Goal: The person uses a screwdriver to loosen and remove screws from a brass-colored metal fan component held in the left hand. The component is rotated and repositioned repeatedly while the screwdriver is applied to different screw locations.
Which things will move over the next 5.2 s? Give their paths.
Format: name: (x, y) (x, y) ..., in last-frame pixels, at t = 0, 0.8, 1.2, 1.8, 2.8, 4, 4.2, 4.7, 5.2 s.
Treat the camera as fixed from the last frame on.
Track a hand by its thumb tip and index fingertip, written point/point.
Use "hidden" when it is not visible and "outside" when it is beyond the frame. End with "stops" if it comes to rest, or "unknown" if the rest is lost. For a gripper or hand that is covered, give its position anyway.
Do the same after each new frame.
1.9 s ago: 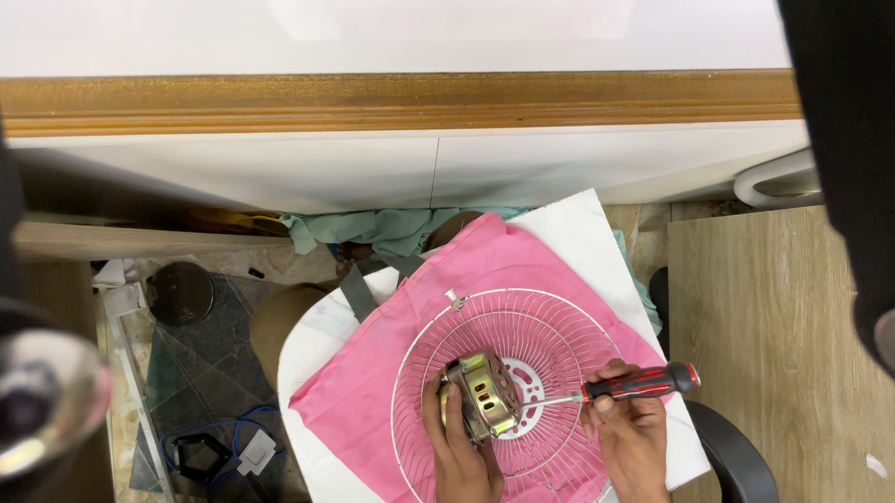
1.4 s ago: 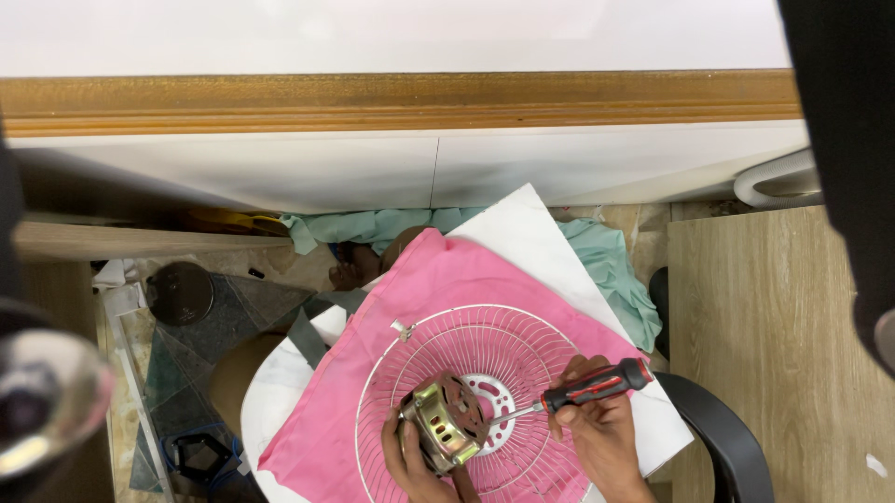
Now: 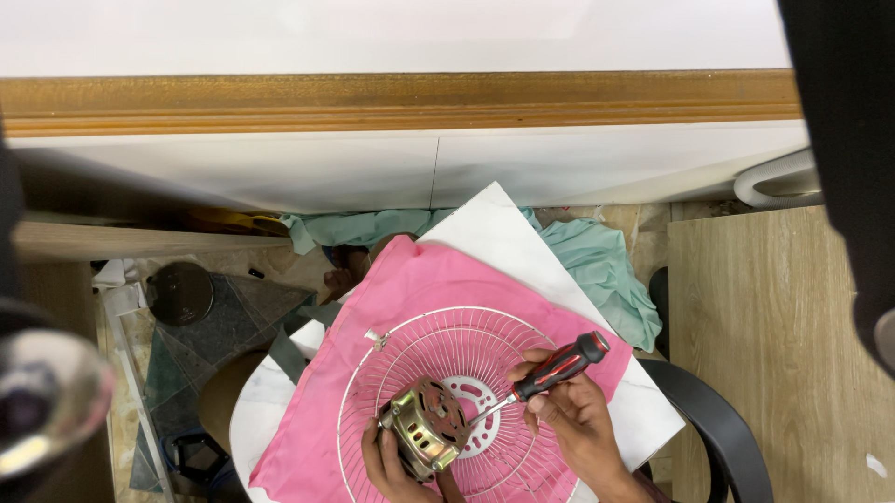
brass-colored fan motor: (424, 428) (460, 407) (482, 401) (477, 392) (441, 414) (443, 407) (448, 406) (444, 399) (442, 400)
red and black screwdriver: (538, 381) (589, 389) (615, 401) (602, 376) (564, 386) (563, 379) (573, 384) (568, 383) (561, 371)
left hand: (441, 441)/(379, 433) (458, 444)/(425, 400) (472, 436)/(451, 390) (475, 431)/(449, 381) (444, 449)/(402, 413) (451, 438)/(400, 408) (455, 441)/(408, 406) (453, 434)/(406, 394) (455, 431)/(404, 396)
right hand: (539, 401)/(535, 364) (580, 403)/(585, 374) (603, 411)/(608, 381) (602, 401)/(603, 365) (554, 400)/(561, 368) (563, 392)/(567, 359) (565, 397)/(569, 362) (560, 393)/(566, 354) (559, 390)/(565, 357)

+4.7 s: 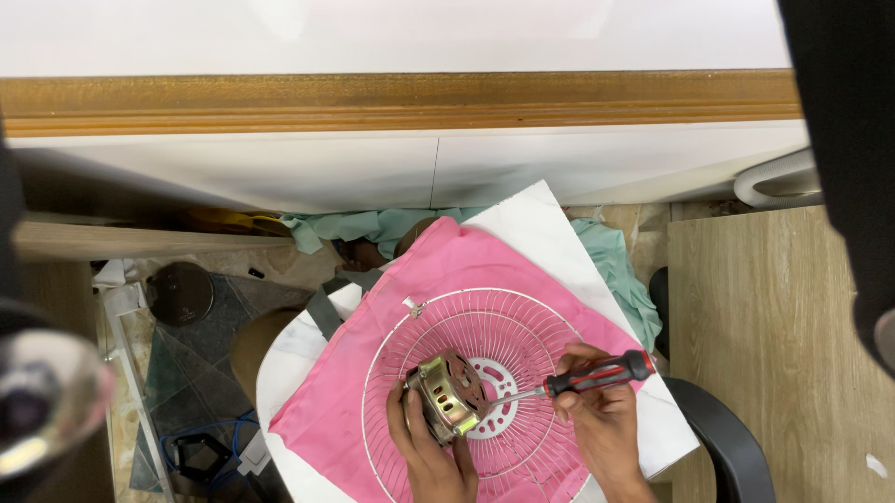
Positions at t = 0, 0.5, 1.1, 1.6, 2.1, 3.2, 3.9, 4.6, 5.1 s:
red and black screwdriver: (571, 381) (563, 370) (565, 375) (566, 377) (564, 371) (562, 365) (566, 378) stops

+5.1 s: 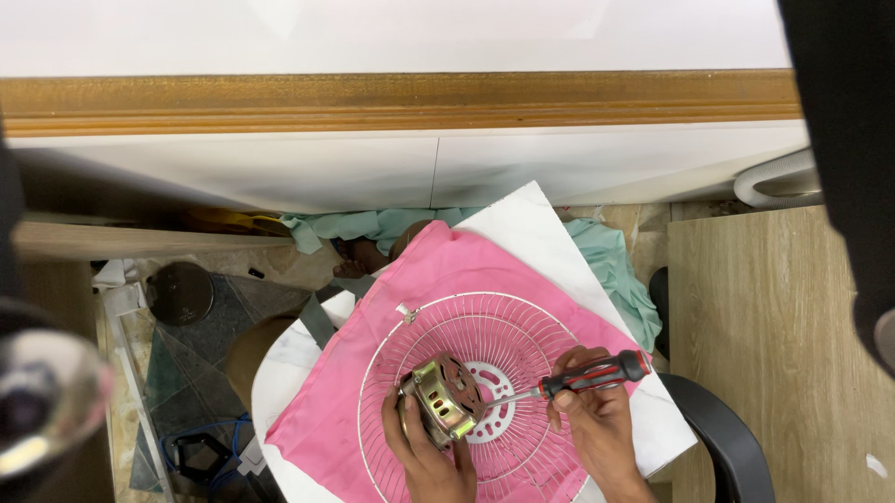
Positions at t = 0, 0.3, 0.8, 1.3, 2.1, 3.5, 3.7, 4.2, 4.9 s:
red and black screwdriver: (566, 383) (561, 373) (565, 380) (561, 370) (565, 380) (561, 374) (564, 378) (556, 364) (574, 389)

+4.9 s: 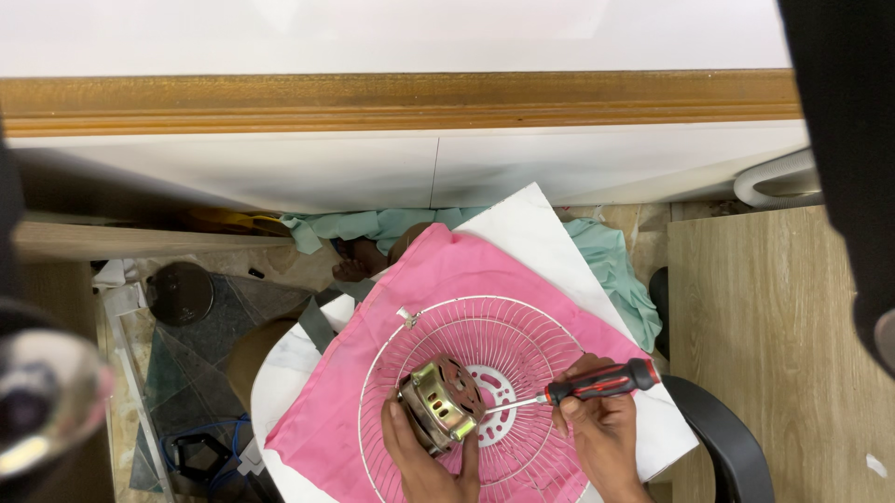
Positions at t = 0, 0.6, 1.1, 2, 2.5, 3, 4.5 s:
brass-colored fan motor: (439, 404) (456, 401) (458, 405) (462, 406) (456, 396) (465, 408) (465, 398)
red and black screwdriver: (573, 388) (576, 376) (574, 382) (578, 385) (568, 372) (578, 390) (583, 372)
left hand: (474, 430)/(393, 403) (473, 444)/(427, 395) (458, 444)/(425, 399) (459, 448)/(431, 403) (451, 435)/(421, 391) (450, 449)/(440, 404) (474, 434)/(429, 396)
right hand: (567, 394)/(571, 372) (592, 377)/(579, 358) (589, 381)/(578, 363) (592, 383)/(580, 369) (580, 371)/(570, 356) (589, 397)/(585, 367) (599, 379)/(587, 351)

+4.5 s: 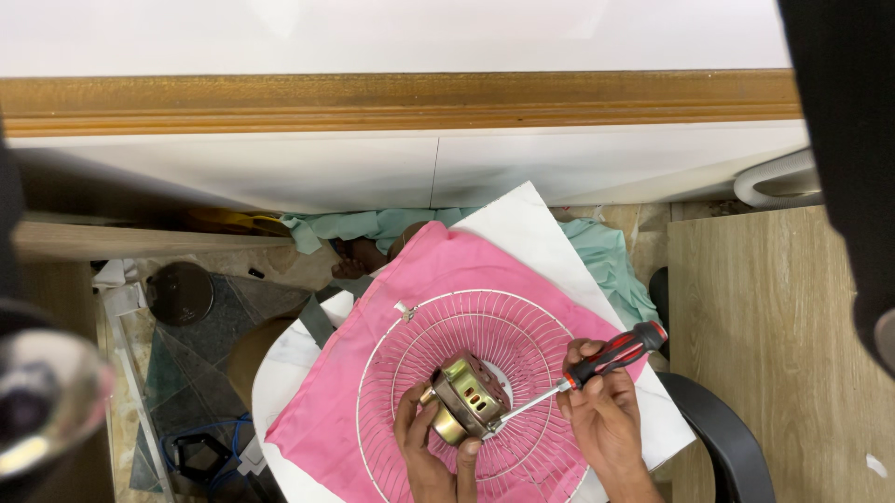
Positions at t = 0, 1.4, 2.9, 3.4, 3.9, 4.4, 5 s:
brass-colored fan motor: (464, 400) (468, 404) (438, 417) (457, 412) (473, 412) stops
red and black screwdriver: (582, 373) (592, 387) (571, 422) (598, 413) (606, 389) (588, 387) (592, 400)
left hand: (473, 435)/(428, 397) (465, 445)/(420, 401) (474, 437)/(402, 430) (487, 443)/(424, 401) (461, 443)/(446, 398) (480, 450)/(442, 395) (461, 449)/(447, 397)
right hand: (597, 380)/(586, 352) (611, 388)/(596, 361) (551, 436)/(565, 396) (596, 426)/(598, 390) (626, 391)/(610, 367) (606, 383)/(592, 364) (594, 410)/(591, 381)

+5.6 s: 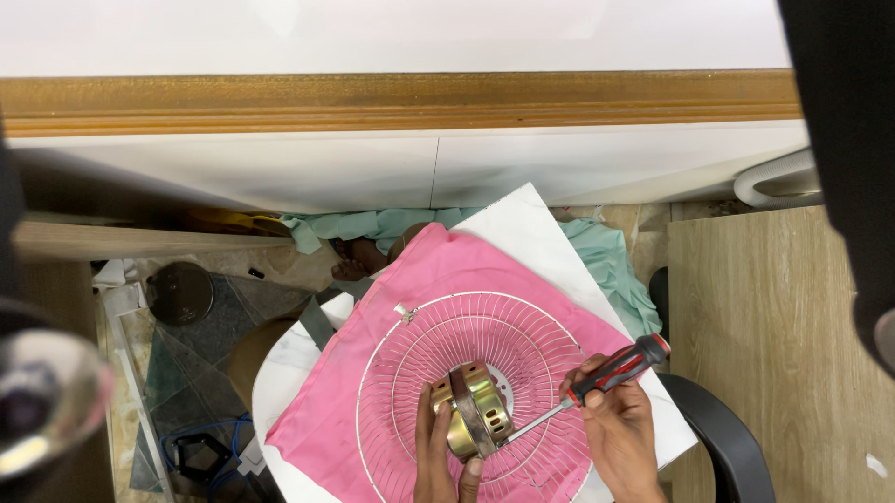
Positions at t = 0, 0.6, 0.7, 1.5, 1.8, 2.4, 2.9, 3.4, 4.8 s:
red and black screwdriver: (586, 390) (585, 393) (586, 393) (599, 399) (597, 398) (600, 401) (602, 405) (603, 406) (593, 398)
right hand: (592, 396)/(591, 375) (589, 405)/(588, 371) (589, 404)/(589, 368) (608, 415)/(603, 372) (600, 408)/(597, 366) (604, 414)/(601, 365) stops

